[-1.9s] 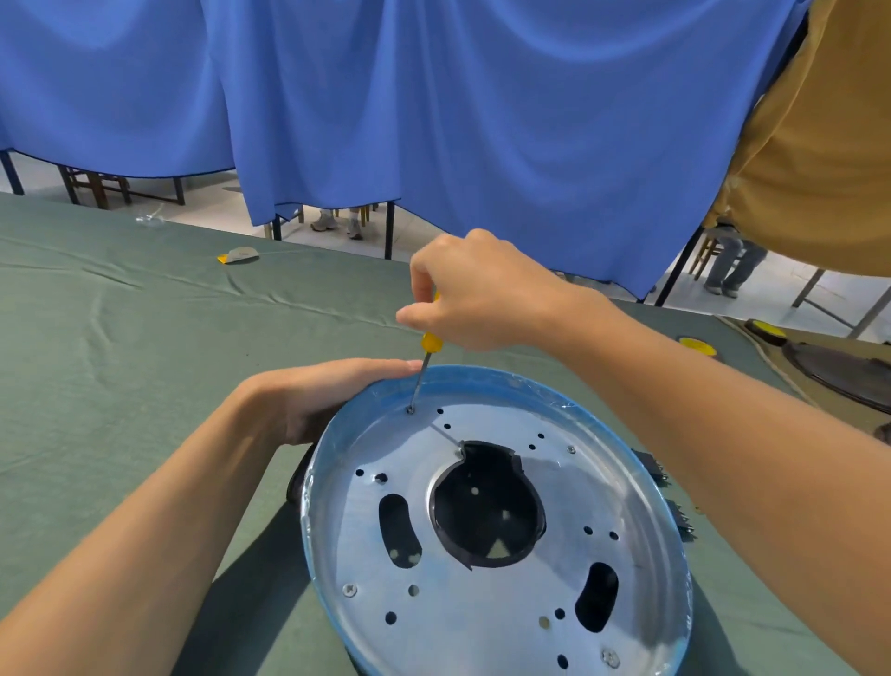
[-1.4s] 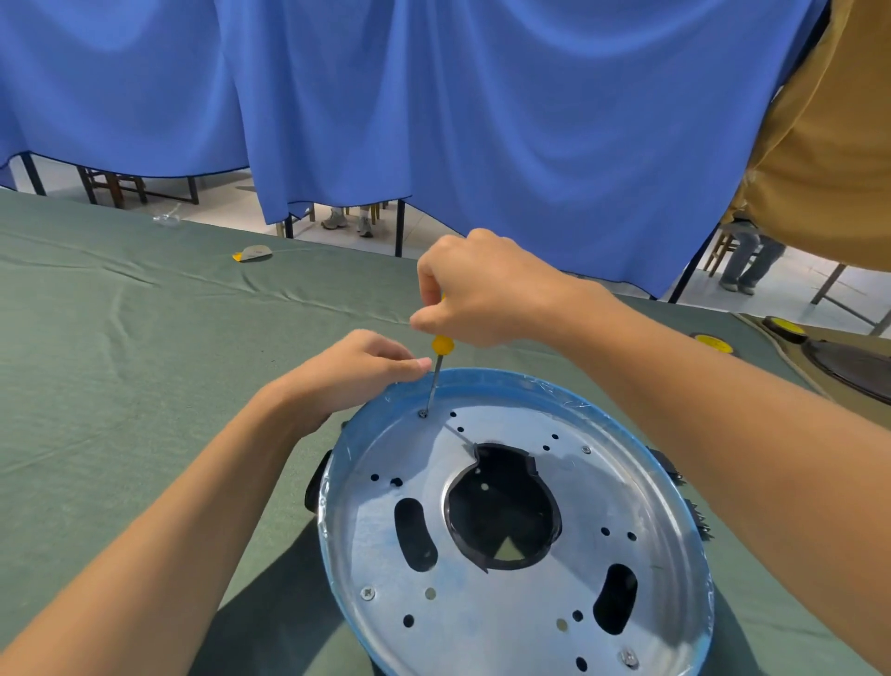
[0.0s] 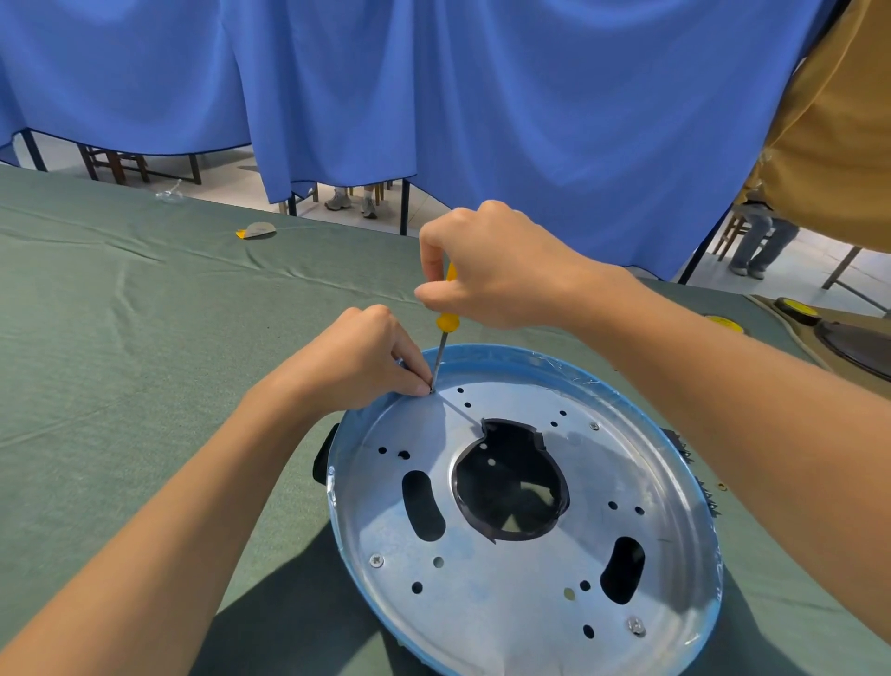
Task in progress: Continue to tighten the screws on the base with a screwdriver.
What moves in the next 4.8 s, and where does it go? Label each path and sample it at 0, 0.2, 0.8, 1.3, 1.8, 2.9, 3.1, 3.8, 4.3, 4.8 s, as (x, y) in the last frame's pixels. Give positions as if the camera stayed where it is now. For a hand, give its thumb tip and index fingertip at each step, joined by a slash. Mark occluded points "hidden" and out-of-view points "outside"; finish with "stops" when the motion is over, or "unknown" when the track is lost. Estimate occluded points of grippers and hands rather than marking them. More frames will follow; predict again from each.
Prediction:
left hand: (427, 386)/(442, 386) (438, 388)/(439, 388) (457, 360)/(448, 350) (448, 361)/(446, 346) (449, 358)/(443, 348) (445, 353)/(451, 361) (451, 361)/(444, 355) (453, 349)/(445, 349) (447, 346)/(439, 349) (446, 348)/(448, 364)
right hand: (415, 287)/(431, 280) (403, 297)/(434, 284) (406, 284)/(424, 282) (403, 258)/(446, 251) (405, 265)/(450, 262) (408, 285)/(423, 272) (399, 260)/(453, 259) (398, 273)/(440, 272) (397, 276)/(442, 269) (415, 281)/(426, 270)

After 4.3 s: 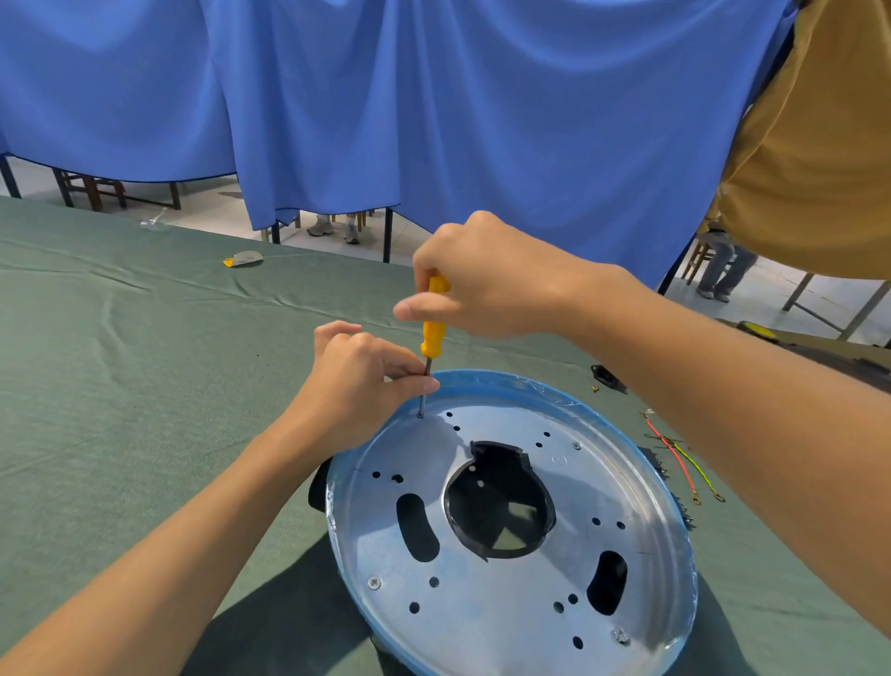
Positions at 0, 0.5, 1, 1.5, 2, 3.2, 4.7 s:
left hand: (436, 371)/(429, 375) (436, 374)/(437, 389) (439, 372)/(439, 380) (440, 382)/(432, 386) (432, 371)/(432, 381) (431, 361)/(434, 374) (455, 375)/(441, 381)
right hand: (391, 307)/(433, 301) (407, 311)/(417, 302) (397, 301)/(440, 299) (387, 307)/(435, 306) (400, 311)/(411, 298) (408, 312)/(407, 296) (419, 321)/(425, 342)

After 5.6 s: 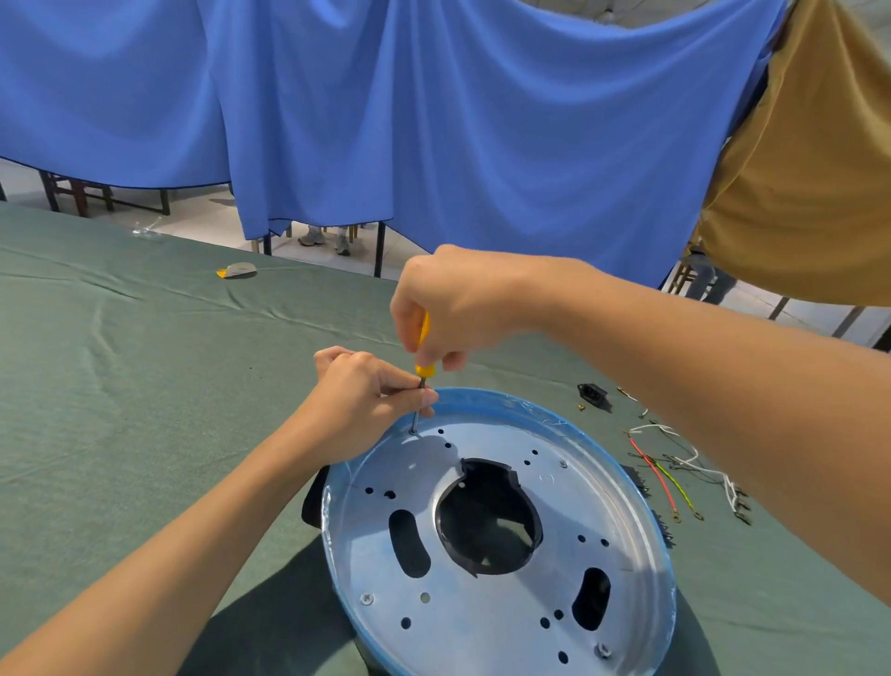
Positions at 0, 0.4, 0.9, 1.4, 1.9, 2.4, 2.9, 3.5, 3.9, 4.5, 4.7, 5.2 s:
left hand: (437, 382)/(437, 404) (441, 393)/(435, 417) (441, 398)/(429, 423) (444, 401)/(438, 418) (442, 398)/(439, 415) (441, 396)/(434, 418) (443, 392)/(436, 419) (440, 395)/(443, 401) (442, 400)/(439, 406) (426, 394)/(432, 407) (438, 408)/(431, 414) (429, 403)/(420, 410)
right hand: (413, 355)/(420, 357) (407, 346)/(435, 359) (411, 331)/(420, 341) (412, 349)/(434, 361) (419, 361)/(444, 364) (420, 361)/(425, 349) (412, 346)/(450, 347) (417, 353)/(433, 348) (426, 340)/(450, 363) (413, 344)/(427, 360) (423, 332)/(430, 350) (419, 365)/(439, 348)

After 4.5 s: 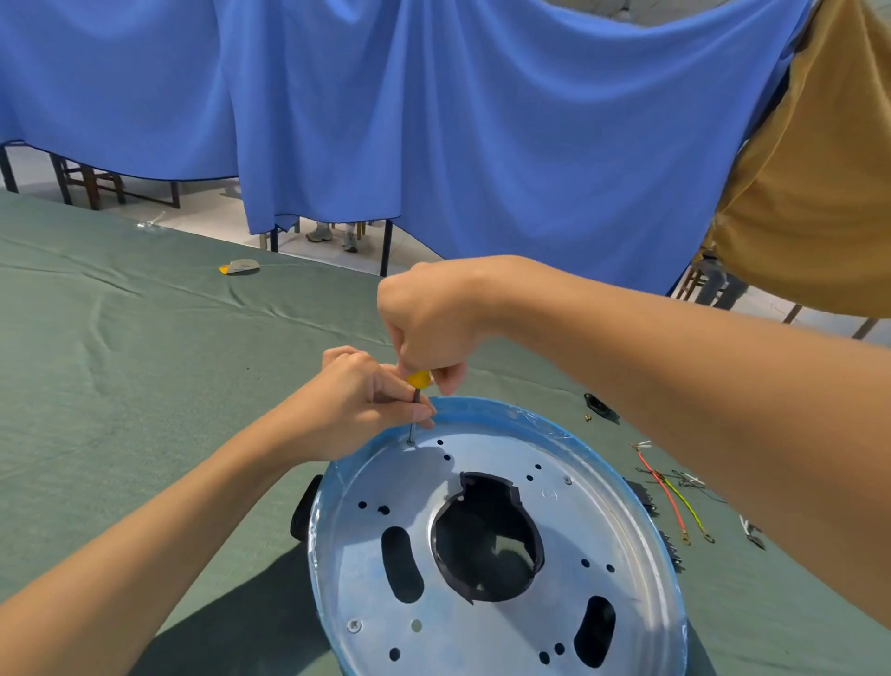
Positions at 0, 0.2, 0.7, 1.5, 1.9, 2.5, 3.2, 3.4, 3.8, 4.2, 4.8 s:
yellow-handled screwdriver: (419, 379) (437, 375) (426, 377) (419, 381) (422, 381) (415, 382) (420, 386) (412, 366) (421, 380) (430, 381) (426, 384)
left hand: (426, 403)/(432, 416) (438, 418)/(431, 424) (429, 412)/(420, 419) (433, 409)/(416, 424) (433, 411)/(420, 438) (434, 409)/(438, 414) (431, 412)/(430, 415) (428, 408)/(429, 414) (427, 413)/(429, 428) (390, 378)/(410, 377) (414, 416)/(396, 456)
right hand: (413, 351)/(427, 369) (425, 338)/(431, 358) (420, 374)/(441, 358) (405, 362)/(429, 371) (418, 352)/(439, 385) (392, 363)/(435, 351) (417, 351)/(435, 376) (404, 382)/(419, 366) (403, 359)/(432, 368) (424, 395)/(440, 377) (405, 370)/(433, 380)

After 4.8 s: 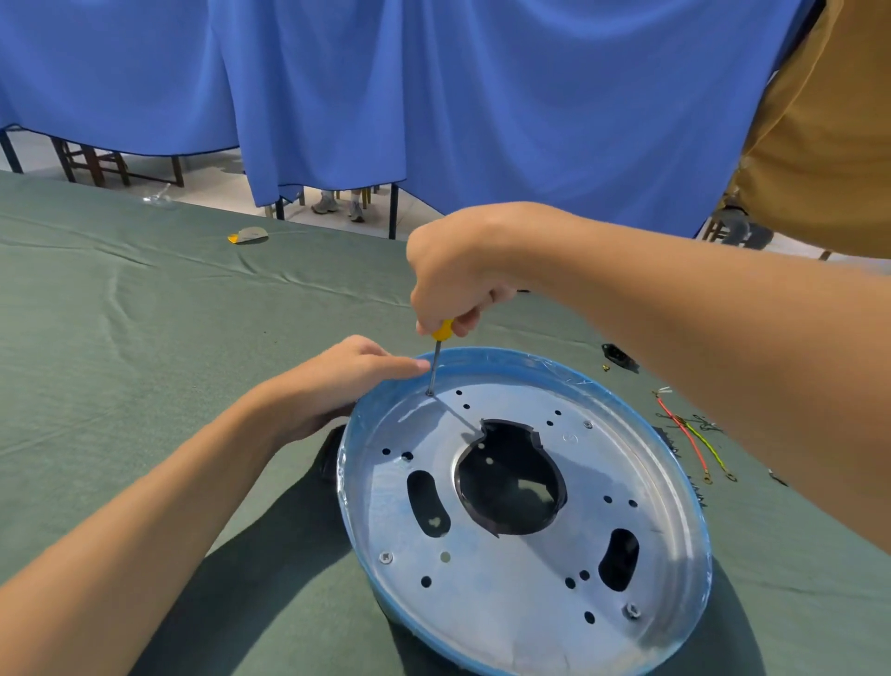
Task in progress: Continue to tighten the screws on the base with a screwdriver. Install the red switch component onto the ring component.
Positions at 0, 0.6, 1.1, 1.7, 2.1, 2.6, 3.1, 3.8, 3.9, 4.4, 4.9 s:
yellow-handled screwdriver: (443, 332) (602, 346) (668, 306) (686, 365) (664, 374) (617, 378) (609, 389) (628, 390) stops
round blue metal base with black ring: (522, 510) (518, 490) (495, 325) (541, 249) (517, 293) (494, 347) (487, 346) (494, 350) (492, 350) (458, 355) (438, 359)
red and black rocker switch: hidden hidden (620, 434) (620, 434) (620, 434) (620, 434) (620, 434) (620, 434) (619, 433) (622, 400) (600, 383)
left hand: (431, 366)/(416, 406) (426, 357)/(430, 380) (380, 236)/(382, 274) (549, 235)/(513, 158) (506, 343)/(546, 325) (513, 416)/(531, 395) (496, 438)/(521, 353) (536, 400)/(514, 364) (556, 379)/(518, 373) (524, 369)/(492, 371) (549, 337)/(513, 340)
right hand: (420, 320)/(450, 327) (590, 340)/(590, 359) (655, 297)/(645, 319) (668, 359)/(659, 376) (659, 373)/(648, 372) (611, 373)/(614, 366) (605, 378)/(605, 382) (591, 413)/(588, 404) (590, 419)/(588, 404) (599, 399)/(595, 380) (596, 384)/(598, 353)

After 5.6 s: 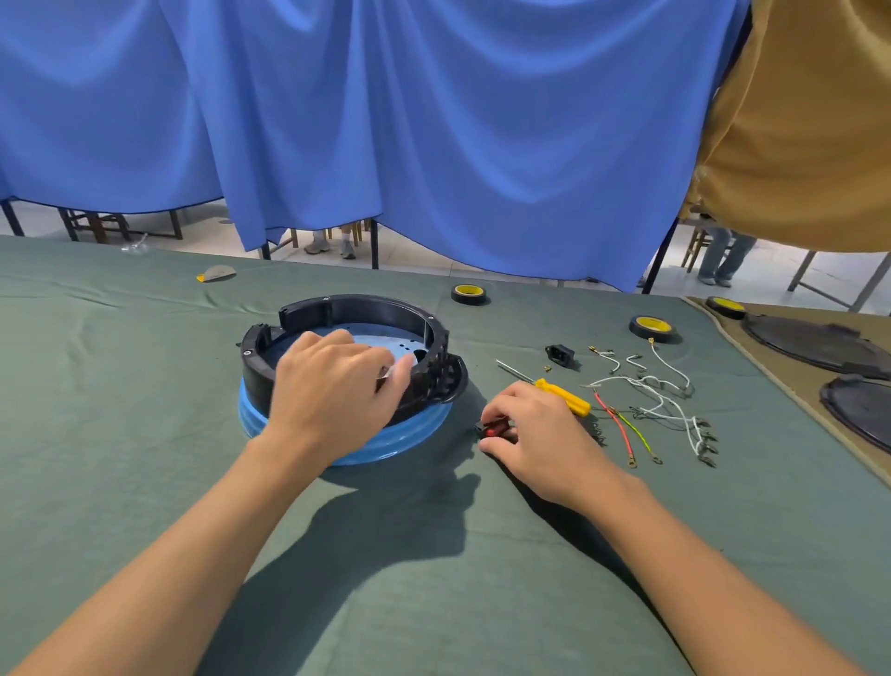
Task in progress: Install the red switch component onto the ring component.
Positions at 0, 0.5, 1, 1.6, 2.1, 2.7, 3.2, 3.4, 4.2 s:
round blue metal base with black ring: (348, 376) (346, 374) (346, 385) (345, 397) (343, 392) (345, 393) (345, 393) (345, 393) (348, 400)
red and black rocker switch: (494, 429) (485, 405) (474, 405) (465, 408) (455, 409) (458, 400) (458, 394) (455, 397) (439, 408)
left hand: (404, 354)/(372, 387) (426, 381)/(417, 373) (428, 356)/(414, 365) (421, 378)/(389, 394) (414, 384)/(378, 408) (458, 403)/(436, 402) (425, 398)/(440, 392) (412, 379)/(405, 368) (423, 378)/(402, 404)
right hand: (474, 435)/(477, 419) (481, 412)/(483, 403) (473, 408)/(467, 390) (466, 408)/(461, 394) (451, 414)/(449, 403) (470, 410)/(449, 384) (451, 401)/(450, 364) (456, 406)/(451, 372) (438, 416)/(442, 394)

